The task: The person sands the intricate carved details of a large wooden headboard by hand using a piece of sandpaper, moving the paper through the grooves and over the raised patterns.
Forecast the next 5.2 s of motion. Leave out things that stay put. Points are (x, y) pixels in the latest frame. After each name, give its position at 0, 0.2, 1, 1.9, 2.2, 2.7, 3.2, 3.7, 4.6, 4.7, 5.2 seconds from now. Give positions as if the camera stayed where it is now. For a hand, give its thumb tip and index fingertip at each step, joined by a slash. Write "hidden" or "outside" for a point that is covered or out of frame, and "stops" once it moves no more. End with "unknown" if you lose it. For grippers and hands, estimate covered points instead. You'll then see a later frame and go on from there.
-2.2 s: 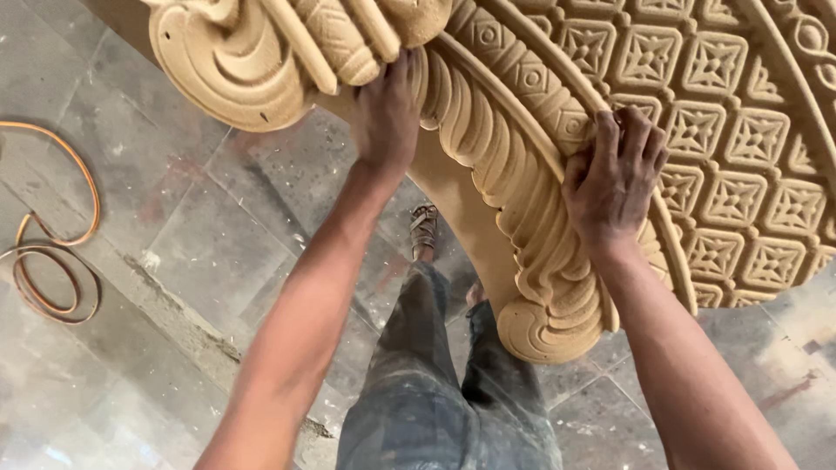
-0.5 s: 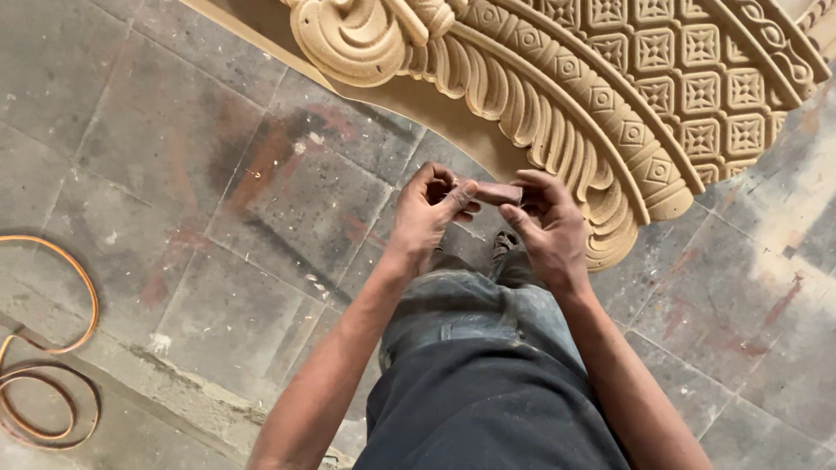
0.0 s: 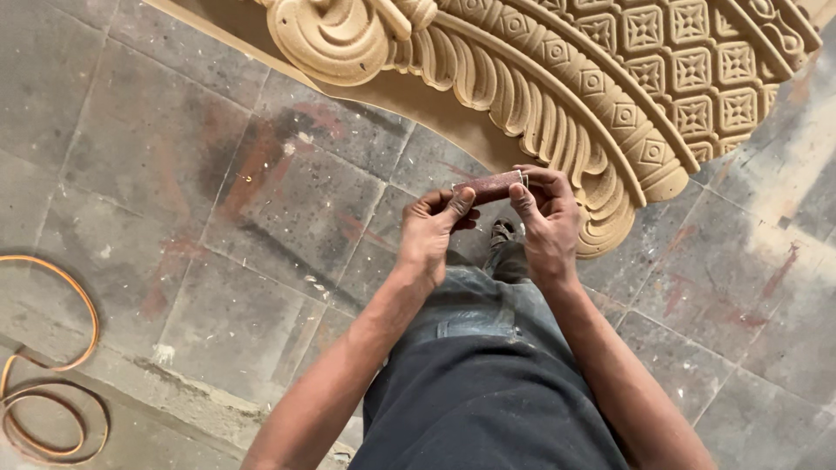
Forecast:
folded reddish-brown sandpaper: (491, 187) (499, 187) (485, 198) (490, 212) (491, 224) (489, 223) (498, 221) (492, 198) (487, 176) (486, 178) (456, 148)
left hand: (469, 193)/(469, 197) (480, 195)/(488, 199) (482, 203)/(485, 194) (484, 220)/(475, 211) (478, 228)/(466, 227) (477, 220)/(481, 214) (486, 208)/(501, 194) (495, 196)/(493, 180) (496, 177)/(496, 146) (497, 175)/(504, 156) (464, 128)/(460, 115)
right hand: (515, 189)/(522, 172) (524, 184)/(523, 176) (518, 196)/(491, 199) (500, 216)/(489, 199) (511, 212)/(490, 217) (508, 213)/(490, 213) (514, 215)/(500, 210) (523, 199)/(502, 196) (501, 202)/(488, 200) (498, 203)/(486, 201) (536, 165)/(537, 146)

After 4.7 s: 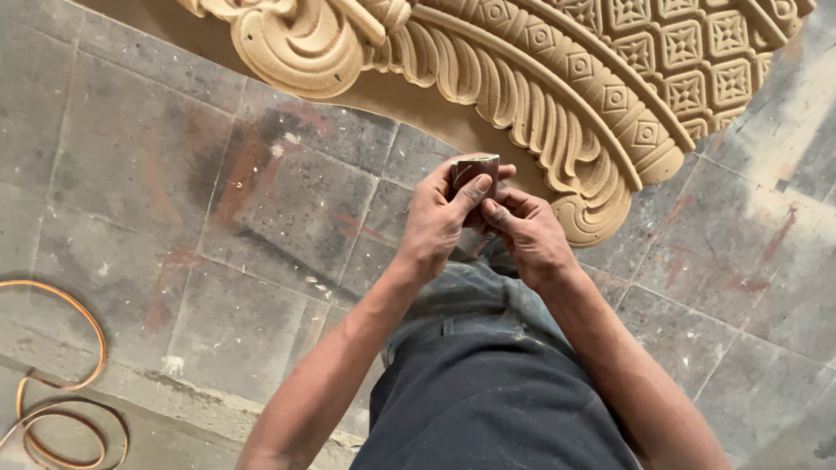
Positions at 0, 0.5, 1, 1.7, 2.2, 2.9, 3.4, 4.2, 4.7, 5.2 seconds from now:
folded reddish-brown sandpaper: (475, 180) (442, 150) (447, 108) (431, 72) (495, 82) (387, 60) (388, 63) (406, 66) (402, 36) (408, 59)
left hand: (485, 178)/(491, 156) (448, 130)/(444, 116) (457, 91)/(442, 87) (438, 65)/(424, 54) (475, 106)/(468, 105) (450, 110)/(425, 99) (442, 104)/(422, 101) stops
right hand: (490, 204)/(477, 202) (525, 159)/(525, 138) (575, 45)/outside (540, 34)/outside (517, 66)/(487, 66) (399, 56)/(378, 52) (403, 67)/(384, 71) (414, 50)/(406, 64) (406, 28)/(397, 43) (404, 57)/(397, 66)

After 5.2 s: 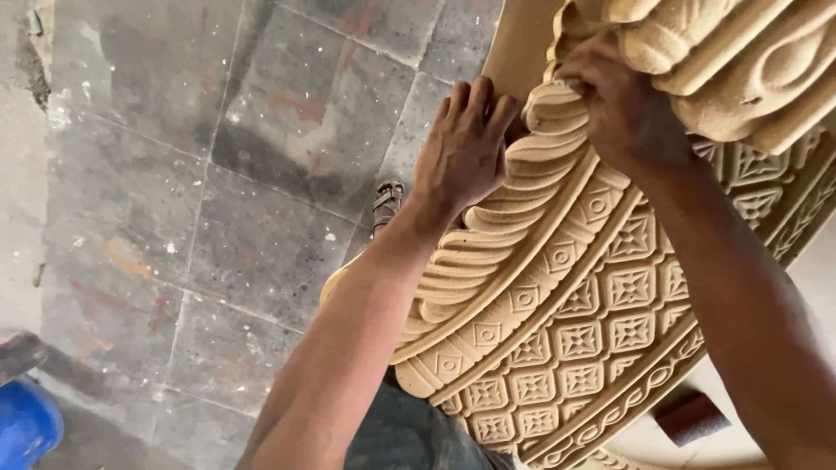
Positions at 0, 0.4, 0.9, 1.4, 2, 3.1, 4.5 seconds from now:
folded reddish-brown sandpaper: (571, 84) (572, 78) (567, 128) (551, 119) (562, 108) (530, 113) (556, 148)
right hand: (575, 77)/(564, 67) (577, 73)/(572, 69) (596, 118)/(567, 118) (585, 116)/(554, 116) (600, 110)/(567, 112) (562, 129)/(532, 106) (568, 140)/(555, 128)

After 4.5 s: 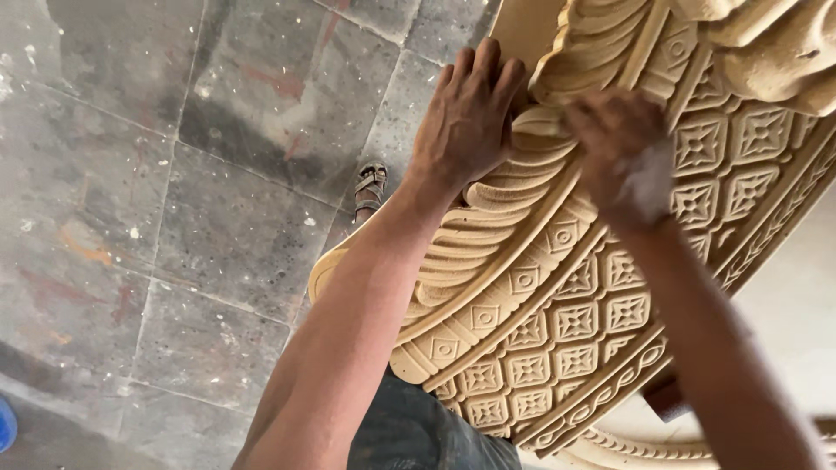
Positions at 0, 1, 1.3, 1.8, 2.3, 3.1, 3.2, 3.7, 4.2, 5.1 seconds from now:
folded reddish-brown sandpaper: (564, 123) (551, 133) (535, 135) (562, 134) (542, 145) (512, 162) (552, 154) (514, 154) hidden hidden
left hand: (511, 108)/(515, 71) (508, 106)/(512, 70) (505, 108)/(512, 57) (500, 95)/(511, 49) (499, 99)/(511, 56) (510, 99)/(523, 45) (505, 99)/(520, 40) (509, 97)/(517, 44) (500, 89)/(509, 52) (513, 88)/(511, 65)
right hand: (578, 114)/(564, 100) (566, 136)/(546, 135) (563, 138)/(537, 129) (574, 123)/(564, 132) (569, 143)/(543, 144) (546, 155)/(526, 158) (576, 154)/(555, 154) (536, 154)/(524, 150) (600, 137)/(584, 136) (595, 86)/(609, 68)

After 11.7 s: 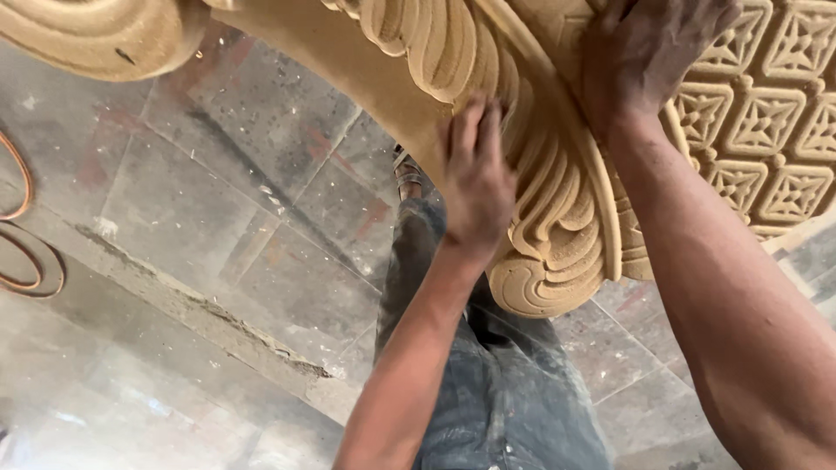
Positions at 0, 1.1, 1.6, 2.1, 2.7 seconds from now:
left hand: (493, 126)/(497, 88) (485, 96)/(503, 66) (497, 77)/(500, 95) (513, 138)/(502, 143) (505, 157)/(529, 176)

